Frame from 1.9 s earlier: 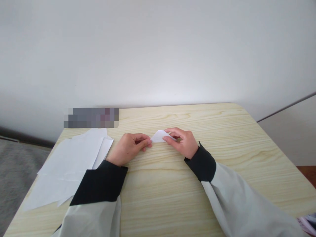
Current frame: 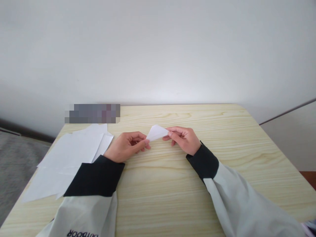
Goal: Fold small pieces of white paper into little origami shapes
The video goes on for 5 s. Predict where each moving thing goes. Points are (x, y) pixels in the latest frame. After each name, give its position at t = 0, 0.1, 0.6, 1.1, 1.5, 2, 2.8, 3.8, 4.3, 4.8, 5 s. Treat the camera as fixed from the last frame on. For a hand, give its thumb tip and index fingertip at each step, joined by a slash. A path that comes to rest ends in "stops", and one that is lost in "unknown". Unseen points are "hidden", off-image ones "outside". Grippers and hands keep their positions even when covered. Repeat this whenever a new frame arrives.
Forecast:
small folded white origami paper: (157, 133) (156, 134) (156, 132) (154, 135) (155, 133) (155, 136) (159, 137) (160, 138) (158, 137) (160, 139) (157, 142)
left hand: (151, 141)/(150, 145) (152, 142)/(152, 146) (151, 136)/(151, 144) (153, 138)/(153, 141) (152, 137)/(153, 140) (156, 143)/(154, 126) (158, 146)/(156, 131) (157, 146)/(158, 134) (155, 144)/(155, 134) (156, 144)/(157, 133) (153, 143)/(157, 133)
right hand: (167, 133)/(163, 132) (166, 135)/(162, 132) (164, 135)/(162, 134) (163, 137)/(161, 137) (163, 136)/(161, 136) (164, 137)/(162, 135) (161, 143)/(159, 133) (162, 144)/(159, 135) (162, 141)/(162, 137) (163, 139)/(161, 136) (162, 140)/(159, 137)

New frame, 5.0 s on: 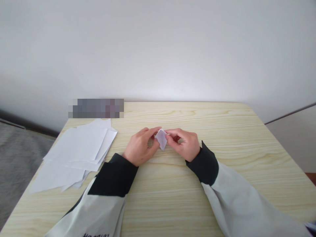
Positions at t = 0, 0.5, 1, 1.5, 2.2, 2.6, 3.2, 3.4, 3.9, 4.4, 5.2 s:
small folded white origami paper: (161, 138) (162, 139) (161, 139) (162, 138) (163, 138) (163, 139) (164, 139) (164, 139) (164, 142) stops
left hand: (158, 139)/(162, 130) (158, 138)/(162, 130) (159, 138)/(161, 131) (161, 140)/(161, 129) (161, 138)/(163, 129) (158, 141)/(164, 128) (161, 136)/(163, 127) (161, 136)/(163, 129) (160, 135)/(160, 133) (160, 136)/(159, 136) (162, 136)/(161, 136)
right hand: (167, 137)/(164, 134) (168, 137)/(163, 135) (165, 140)/(163, 134) (169, 139)/(164, 134) (172, 139)/(163, 134) (174, 138)/(162, 136) (173, 139)/(164, 133) (171, 139)/(165, 132) (172, 138)/(166, 136) (170, 138)/(163, 136) (168, 139)/(167, 138)

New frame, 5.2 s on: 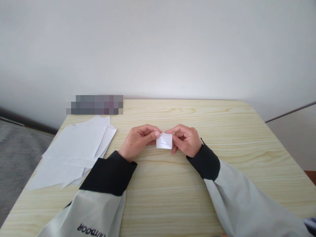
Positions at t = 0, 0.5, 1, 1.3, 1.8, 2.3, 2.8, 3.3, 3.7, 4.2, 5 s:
small folded white origami paper: (164, 140) (163, 140) (162, 140) (162, 141) (162, 142) (162, 137) (165, 135) (167, 132) (166, 130) (165, 131) (161, 138)
left hand: (161, 134)/(160, 134) (161, 133)/(159, 134) (160, 134)/(159, 132) (162, 135)/(160, 133) (162, 135)/(161, 135) (164, 135)/(165, 132) (165, 137)/(166, 136) (164, 137)/(166, 132) (161, 133)/(167, 133) (160, 131)/(164, 133) (161, 132)/(161, 133)
right hand: (167, 137)/(166, 136) (168, 137)/(165, 136) (172, 140)/(165, 141) (168, 138)/(166, 134) (166, 137)/(173, 145) (168, 133)/(173, 142) (172, 130)/(176, 141) (174, 127)/(177, 138) (174, 126)/(177, 137) (173, 128)/(176, 138) (166, 136)/(171, 145)

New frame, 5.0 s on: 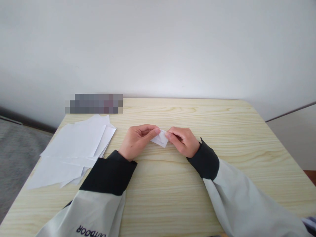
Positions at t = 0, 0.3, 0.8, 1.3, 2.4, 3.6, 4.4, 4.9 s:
left hand: (161, 131)/(161, 132) (162, 131)/(161, 132) (163, 134)/(162, 136) (161, 132)/(160, 127) (154, 138)/(161, 135) (158, 137)/(161, 135) (158, 133)/(157, 134) (156, 132)/(156, 133)
right hand: (166, 135)/(172, 144) (166, 135)/(171, 145) (165, 138)/(169, 146) (168, 134)/(166, 132) (166, 143)/(165, 135) (167, 136)/(162, 134) (165, 133)/(164, 136) (163, 132)/(167, 137)

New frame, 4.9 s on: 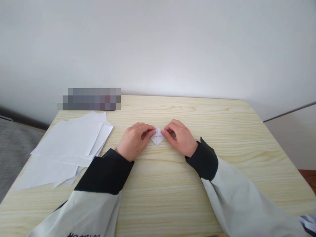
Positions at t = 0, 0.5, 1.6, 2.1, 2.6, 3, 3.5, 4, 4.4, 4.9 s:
small folded white origami paper: (157, 136) (156, 135) (157, 136) (156, 134) (157, 134) (157, 140) (159, 139) (160, 136) (159, 131) (163, 130)
left hand: (155, 131)/(155, 132) (154, 130)/(154, 130) (155, 132)/(157, 130) (156, 134)/(157, 126) (160, 134)/(159, 131) (161, 134)/(160, 137) (162, 136)/(162, 136) (161, 136)/(162, 135) (159, 131)/(159, 132) (159, 134)/(157, 129)

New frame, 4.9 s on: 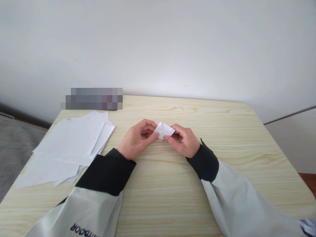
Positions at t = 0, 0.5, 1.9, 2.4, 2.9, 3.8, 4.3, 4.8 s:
left hand: (161, 135)/(159, 129) (158, 133)/(161, 133) (158, 134)/(153, 136) (157, 135)/(152, 134) (156, 134)/(161, 130) (156, 132)/(158, 130) (158, 134)/(157, 132) (159, 137)/(157, 144)
right hand: (165, 138)/(167, 138) (166, 135)/(163, 135) (164, 130)/(167, 135) (163, 131)/(168, 133) (164, 131)/(168, 132) (162, 135)/(164, 131) (166, 131)/(164, 132) (162, 137)/(166, 142)

